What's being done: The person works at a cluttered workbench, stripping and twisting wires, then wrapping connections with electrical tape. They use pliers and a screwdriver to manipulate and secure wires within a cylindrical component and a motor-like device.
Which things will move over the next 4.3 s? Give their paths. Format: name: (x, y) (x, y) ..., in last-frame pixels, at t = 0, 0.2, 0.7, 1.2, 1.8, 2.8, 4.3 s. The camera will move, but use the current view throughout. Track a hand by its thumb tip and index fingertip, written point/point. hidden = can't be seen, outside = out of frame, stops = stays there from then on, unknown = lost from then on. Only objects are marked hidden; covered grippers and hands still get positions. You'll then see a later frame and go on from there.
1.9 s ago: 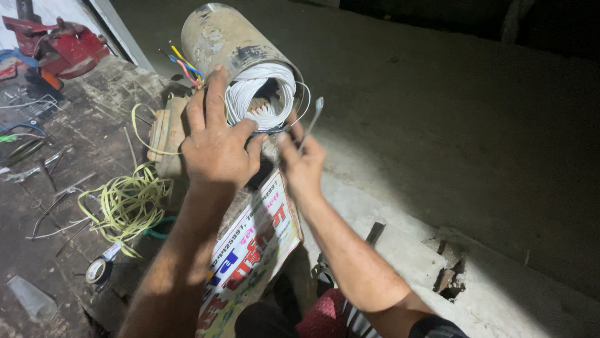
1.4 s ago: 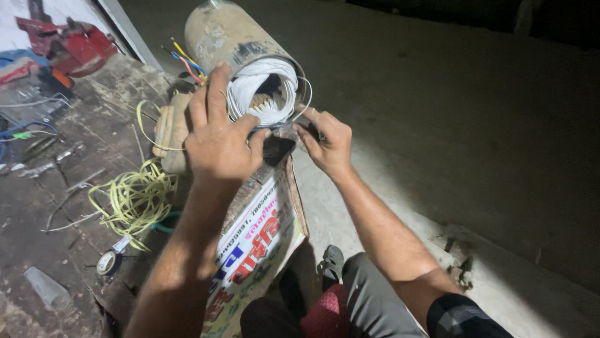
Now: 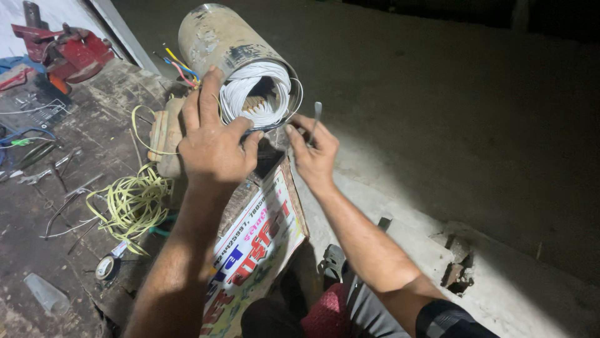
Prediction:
looped metal wire needle: (315, 122) (311, 125) (305, 141) (306, 115) (318, 96) (311, 110) (314, 86)
right hand: (290, 129)/(294, 118) (279, 134)/(286, 118) (271, 140)/(291, 113) (282, 135)/(284, 119) (289, 113)/(295, 87) (291, 116)/(292, 110) (292, 102)/(292, 84)

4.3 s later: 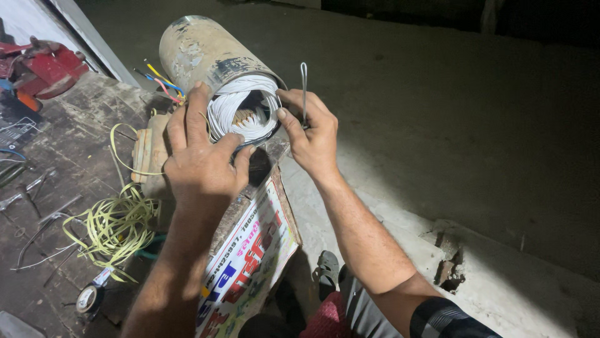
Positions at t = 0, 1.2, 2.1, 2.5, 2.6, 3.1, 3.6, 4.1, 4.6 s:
looped metal wire needle: (304, 94) (320, 70) (305, 97) (309, 72) (310, 74) (310, 98) (305, 115) (297, 121) (317, 104)
right hand: (281, 111)/(281, 92) (279, 98)/(292, 106) (280, 110)/(276, 112) (279, 99)/(293, 118) (279, 96)/(292, 118) (279, 115)/(280, 105) stops

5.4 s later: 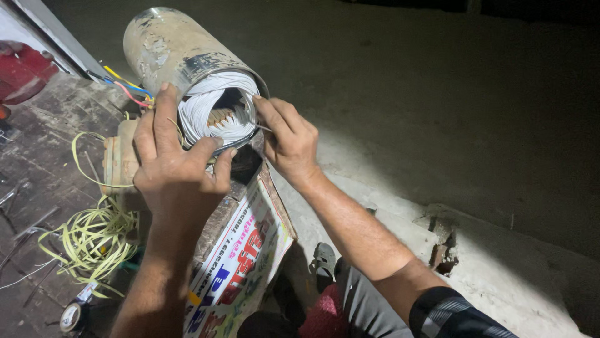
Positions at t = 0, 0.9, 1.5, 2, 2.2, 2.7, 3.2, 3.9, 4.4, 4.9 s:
looped metal wire needle: (263, 128) (277, 112) (250, 135) (243, 134) (241, 138) (289, 162) (280, 219) hidden hidden hidden
green-handled screwdriver: hidden hidden hidden hidden hidden hidden hidden (305, 214) (296, 171) (284, 156)
length of yellow binding strip: hidden hidden hidden hidden hidden hidden hidden (168, 295) (201, 290) (201, 282)
left hand: (229, 158)/(216, 143) (220, 163)/(218, 147) (222, 160)/(220, 143) (220, 159)/(216, 146) (220, 163)/(215, 148) (199, 182)/(180, 153) (252, 238)/(233, 222) (235, 230)/(229, 228) (284, 244)/(273, 241) (296, 248)/(285, 244)
right hand: (262, 120)/(257, 98) (255, 122)/(253, 96) (270, 129)/(246, 117) (263, 136)/(245, 120) (250, 148)/(239, 121) (295, 191)/(302, 180) (283, 238)/(278, 214) (306, 224)/(308, 207) (296, 181)/(298, 162) (286, 164)/(290, 145)

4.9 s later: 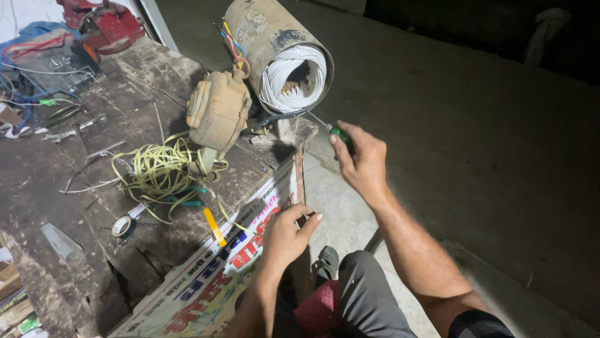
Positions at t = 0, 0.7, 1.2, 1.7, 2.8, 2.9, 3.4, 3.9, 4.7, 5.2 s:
green-handled screwdriver: (333, 131) (334, 144) (331, 147) (319, 140) (316, 135) (313, 132) (310, 129) (304, 128) (300, 132) (300, 132)
length of yellow binding strip: (234, 223) (242, 227) (250, 224) (247, 231) (248, 237) (249, 236) (252, 231) (251, 242) (272, 196) (314, 232)
left hand: (320, 217)/(310, 213) (326, 228)/(318, 225) (333, 227)/(324, 225) (328, 233)/(319, 228) (332, 242)/(324, 237) (335, 243)/(326, 237) (339, 240)/(330, 235) (333, 246)/(324, 241) (271, 203)/(282, 174) (232, 208)/(197, 190)
right hand: (333, 137)/(340, 123) (335, 155)/(339, 141) (330, 156)/(335, 143) (321, 144)/(314, 143) (314, 137)/(308, 136) (312, 140)/(311, 133) (308, 135)/(310, 131) (301, 131)/(305, 126) (304, 238)/(290, 224) (322, 249)/(317, 257)

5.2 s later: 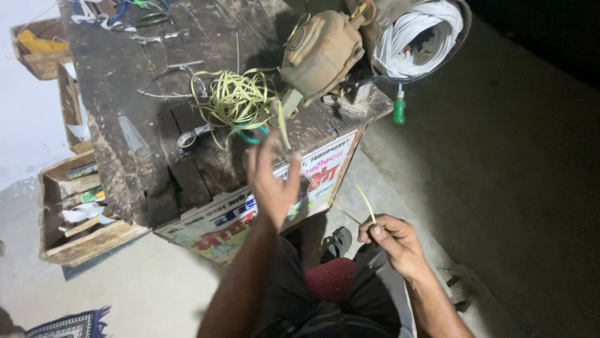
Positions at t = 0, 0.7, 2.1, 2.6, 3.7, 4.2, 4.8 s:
tangled bundle of yellow binding strip: (236, 100) (239, 79) (247, 112) stops
length of yellow binding strip: (369, 210) (346, 212) (328, 186) (335, 195) (342, 184) (341, 184) (343, 199)
left hand: (305, 156)/(280, 126) (239, 72)/(213, 51) (310, 190)/(319, 183) (337, 207)/(341, 198) (336, 188)/(341, 178) (335, 186)/(335, 183) (298, 175)/(298, 166)
right hand: (373, 229)/(362, 234) (348, 239)/(340, 238) (418, 184)/(430, 172) (343, 206)/(332, 179) (351, 186)/(342, 185) (346, 191)/(343, 183) (364, 216)/(360, 212)

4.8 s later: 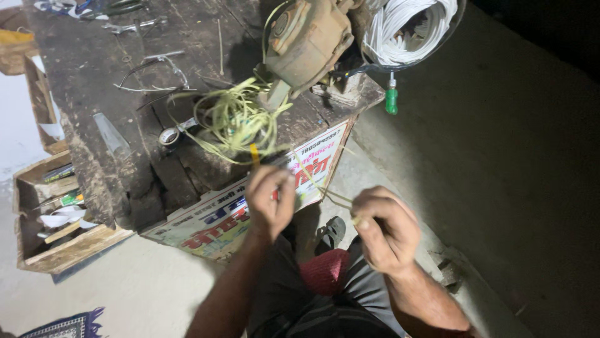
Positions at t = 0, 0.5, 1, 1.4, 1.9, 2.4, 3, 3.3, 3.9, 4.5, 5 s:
tangled bundle of yellow binding strip: (234, 119) (233, 97) (199, 89) (215, 106) (222, 119) stops
length of yellow binding strip: (337, 199) (355, 239) (428, 217) (454, 196) (453, 199) (458, 204) (391, 200) (392, 202) (429, 87) (409, 117) (417, 127)
left hand: (289, 173)/(289, 164) (274, 131)/(243, 98) (198, 89)/(183, 67) (202, 128)/(201, 116) (188, 164)/(196, 145) (197, 148)/(198, 131) (388, 207)/(391, 183) (385, 202)/(385, 193) (382, 157)/(380, 145) (383, 109)/(382, 105) (393, 102)/(393, 96)
right hand: (360, 219)/(357, 214) (395, 291)/(393, 275) (491, 310)/(479, 285) (505, 307)/(495, 285) (511, 294)/(502, 276) (472, 262)/(470, 249) (397, 205)/(398, 203) (393, 208)/(398, 204) (428, 87)/(435, 86) (412, 52)/(421, 45) (411, 48)/(419, 43)

